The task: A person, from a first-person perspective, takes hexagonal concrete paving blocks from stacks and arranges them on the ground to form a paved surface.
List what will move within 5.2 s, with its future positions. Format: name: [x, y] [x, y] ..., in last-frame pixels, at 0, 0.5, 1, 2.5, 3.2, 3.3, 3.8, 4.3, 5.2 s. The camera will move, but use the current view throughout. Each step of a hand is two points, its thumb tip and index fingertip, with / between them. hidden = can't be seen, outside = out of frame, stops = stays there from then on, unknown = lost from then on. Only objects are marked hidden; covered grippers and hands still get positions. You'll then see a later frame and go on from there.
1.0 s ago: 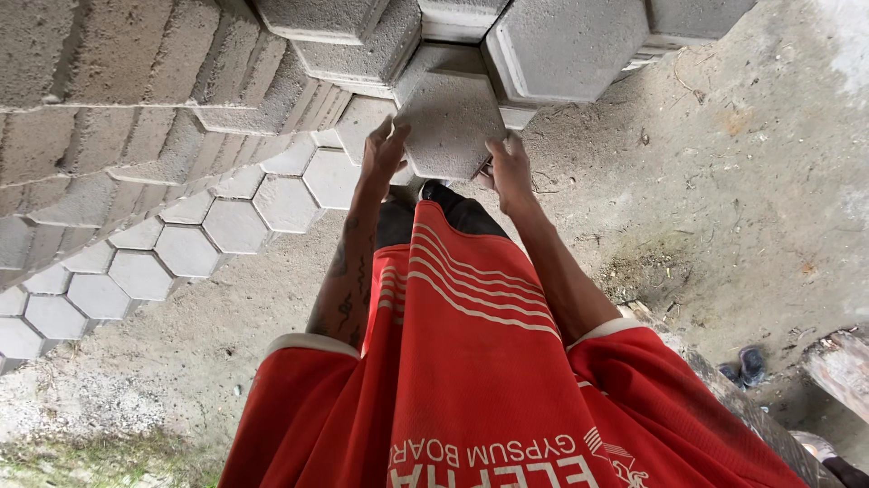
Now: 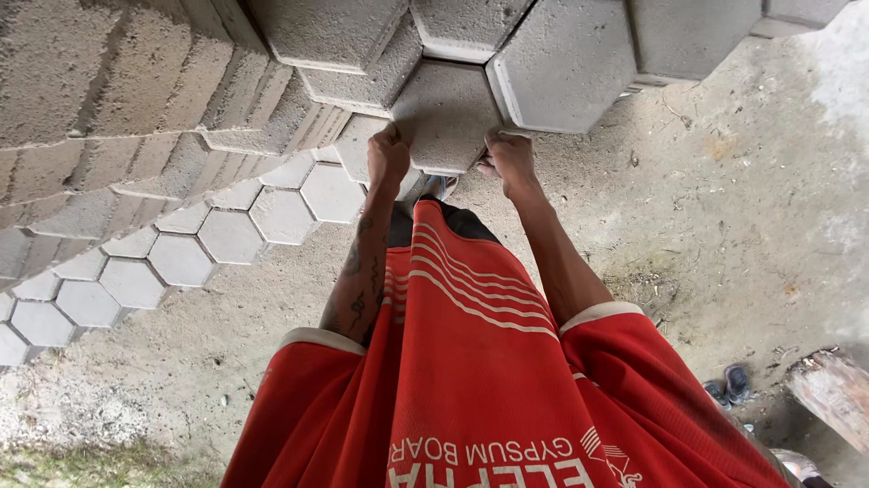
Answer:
hexagonal concrete paving block: [333, 24] [333, 24] [311, 15] [425, 151] [448, 131] [449, 123] [449, 105] [445, 115] [403, 167]
left hand: [401, 141]/[412, 138] [374, 161]/[380, 148] [296, 167]/[315, 148] [382, 144]/[366, 138] [402, 151]/[408, 166] [403, 144]/[409, 163] [403, 128]/[401, 151] [399, 137]/[393, 128] outside
right hand: [486, 130]/[487, 136] [449, 60]/[474, 18] outside [458, 152]/[480, 135] [485, 162]/[489, 163] [484, 146]/[483, 153] [490, 126]/[491, 133] [484, 133]/[488, 138] outside

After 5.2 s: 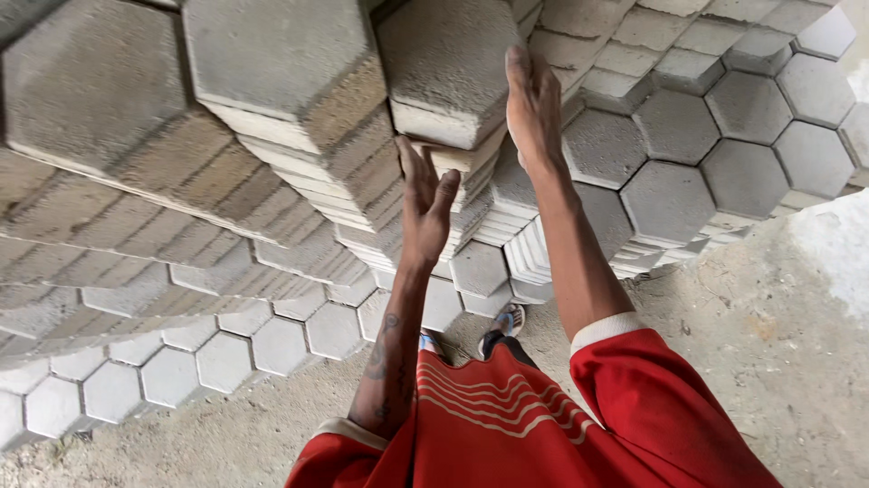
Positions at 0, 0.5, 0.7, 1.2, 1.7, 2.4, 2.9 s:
rough hexagonal concrete paving block: [448, 57] [474, 94] [478, 97] [490, 106] [515, 168] [490, 296] [486, 271]
left hand: [454, 174]/[399, 137] [443, 144]/[399, 128] [448, 140]/[415, 124] [452, 168]/[419, 152] [450, 182]/[425, 148] [452, 304]/[449, 292] [457, 275]/[454, 262]
right hand: [515, 51]/[504, 68] [598, 104]/[582, 113] [559, 59]/[565, 43] [553, 77]/[552, 56] [575, 161]/[576, 132] [513, 297]/[523, 298] [504, 273]/[512, 271]

